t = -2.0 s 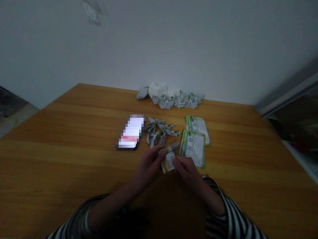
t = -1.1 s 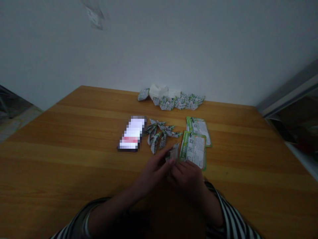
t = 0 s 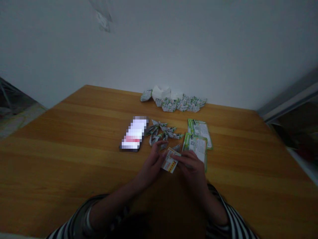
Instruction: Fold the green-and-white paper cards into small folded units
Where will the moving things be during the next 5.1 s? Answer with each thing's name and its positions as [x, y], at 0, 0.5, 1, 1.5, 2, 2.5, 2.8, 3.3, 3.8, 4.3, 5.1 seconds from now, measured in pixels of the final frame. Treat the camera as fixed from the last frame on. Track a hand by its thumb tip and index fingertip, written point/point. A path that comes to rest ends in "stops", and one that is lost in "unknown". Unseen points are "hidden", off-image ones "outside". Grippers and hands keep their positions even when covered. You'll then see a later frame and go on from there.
green-and-white paper card folded into a small unit: [171, 161] [179, 151] [178, 154] [177, 155] [180, 158] [181, 161] [173, 161] [170, 161] [172, 166] [177, 159] [175, 158]
left hand: [169, 152]/[167, 144] [174, 161]/[173, 155] [172, 154]/[170, 152] [171, 155]/[169, 148] [174, 158]/[171, 147] [176, 159]/[174, 149] [168, 151]/[167, 147] [170, 154]/[172, 153] [173, 157]/[174, 155] [173, 161]/[173, 160] [172, 153]/[176, 154]
right hand: [178, 161]/[172, 157] [181, 158]/[183, 161] [178, 160]/[181, 166] [177, 161]/[181, 167] [179, 158]/[184, 156] [177, 159]/[180, 152] [174, 163]/[175, 156] [173, 171]/[171, 156] [176, 167]/[175, 167] [178, 161]/[181, 160] [177, 163]/[179, 145]

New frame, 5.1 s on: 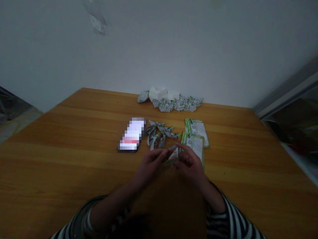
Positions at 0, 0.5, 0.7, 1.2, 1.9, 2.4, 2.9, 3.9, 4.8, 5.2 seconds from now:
left hand: [169, 152]/[173, 153] [170, 155]/[174, 163] [170, 155]/[174, 162] [172, 162]/[173, 153] [168, 154]/[172, 148] [171, 161]/[171, 144] [169, 154]/[171, 147] [167, 154]/[170, 145] [167, 155]/[167, 146] [164, 155]/[169, 150]
right hand: [175, 162]/[176, 144] [174, 161]/[171, 148] [175, 160]/[171, 148] [170, 171]/[171, 146] [178, 155]/[173, 145] [175, 162]/[174, 143] [176, 156]/[172, 148] [183, 153]/[178, 146] [178, 157]/[177, 149] [180, 157]/[176, 154]

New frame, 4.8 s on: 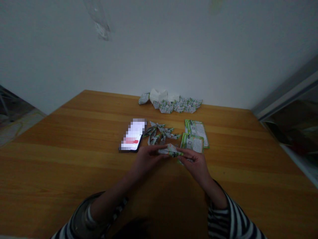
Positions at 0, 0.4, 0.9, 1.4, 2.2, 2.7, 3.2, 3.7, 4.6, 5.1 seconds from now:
green-and-white paper card folded into a small unit: [172, 151] [171, 153] [173, 157] [175, 157] [178, 154] [176, 158] [178, 157] [175, 154] [174, 164] [170, 157]
left hand: [167, 155]/[168, 146] [165, 155]/[169, 150] [170, 162]/[174, 154] [168, 164]/[175, 154] [174, 159]/[179, 152] [173, 157]/[176, 156] [175, 159]/[176, 156] [171, 155]/[173, 152] [174, 166]/[181, 162] [167, 157]/[173, 148]
right hand: [178, 157]/[176, 149] [179, 157]/[176, 154] [178, 158]/[175, 156] [177, 157]/[177, 157] [177, 156]/[179, 156] [175, 161]/[177, 159] [174, 160]/[178, 160] [170, 161]/[173, 157] [178, 155]/[175, 157] [177, 161]/[173, 155]

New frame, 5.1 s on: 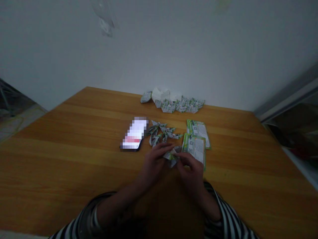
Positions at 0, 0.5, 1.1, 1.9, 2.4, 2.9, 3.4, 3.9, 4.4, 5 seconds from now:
green-and-white paper card folded into a small unit: [172, 157] [175, 155] [175, 156] [173, 155] [171, 157] [179, 152] [174, 154] stops
left hand: [168, 157]/[175, 148] [176, 162]/[177, 151] [171, 162]/[171, 163] [168, 150]/[171, 151] [170, 154]/[173, 146] [173, 166]/[181, 147] [169, 157]/[175, 148] [171, 157]/[176, 150] [172, 164]/[176, 149] [172, 159]/[175, 154]
right hand: [179, 161]/[175, 155] [183, 157]/[180, 155] [170, 163]/[177, 154] [175, 157]/[173, 158] [177, 158]/[173, 154] [175, 156]/[176, 148] [179, 157]/[175, 150] [179, 155]/[175, 150] [178, 163]/[176, 150] [177, 161]/[176, 154]

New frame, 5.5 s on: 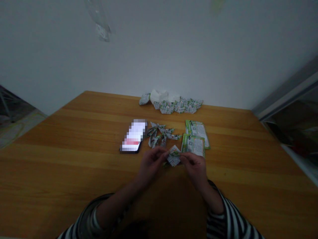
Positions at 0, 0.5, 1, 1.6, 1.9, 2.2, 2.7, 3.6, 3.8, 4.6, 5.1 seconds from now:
green-and-white paper card folded into a small unit: [174, 156] [173, 161] [176, 160] [170, 158] [166, 156] [170, 162] [174, 155] [175, 158] [166, 152] [170, 149] [171, 151]
green-and-white printed paper card: [193, 148] [193, 148] [193, 148] [193, 148] [193, 148] [193, 148] [193, 148] [193, 148] [193, 148] [193, 148] [211, 172]
left hand: [170, 153]/[169, 155] [173, 154]/[173, 147] [172, 155]/[174, 150] [172, 158]/[176, 153] [163, 147]/[166, 141] [167, 153]/[170, 143] [170, 158]/[173, 155] [171, 164]/[176, 157] [162, 156]/[168, 151] [165, 152]/[169, 139] [164, 153]/[168, 141]
right hand: [179, 157]/[177, 157] [180, 155]/[177, 152] [178, 155]/[180, 145] [166, 180]/[173, 150] [174, 169]/[174, 149] [177, 164]/[171, 157] [178, 159]/[179, 158] [177, 159]/[175, 149] [187, 153]/[185, 142] [197, 149]/[203, 137] [201, 143]/[202, 136]

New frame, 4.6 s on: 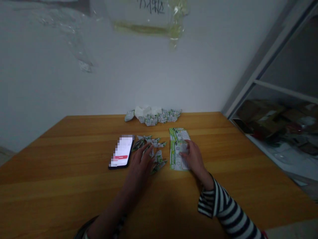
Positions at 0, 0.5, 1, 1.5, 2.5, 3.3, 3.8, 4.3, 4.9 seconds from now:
green-and-white printed paper card: [180, 155] [180, 154] [182, 155] [185, 149] [162, 163] [161, 163] [161, 164] [167, 186] [162, 171]
left hand: [152, 159]/[154, 147] [151, 160]/[153, 149] [150, 160]/[154, 150] [150, 160]/[151, 149] [153, 165]/[158, 158] [153, 163]/[157, 156] [153, 163]/[157, 159] [161, 175]/[163, 173] [158, 164]/[159, 167]
right hand: [182, 152]/[185, 140] [184, 146]/[185, 139] [191, 142]/[187, 140] [200, 142]/[196, 141] [168, 161]/[170, 166] [167, 161]/[169, 164] [167, 161]/[170, 161] [165, 173]/[173, 180] [166, 163]/[169, 172]

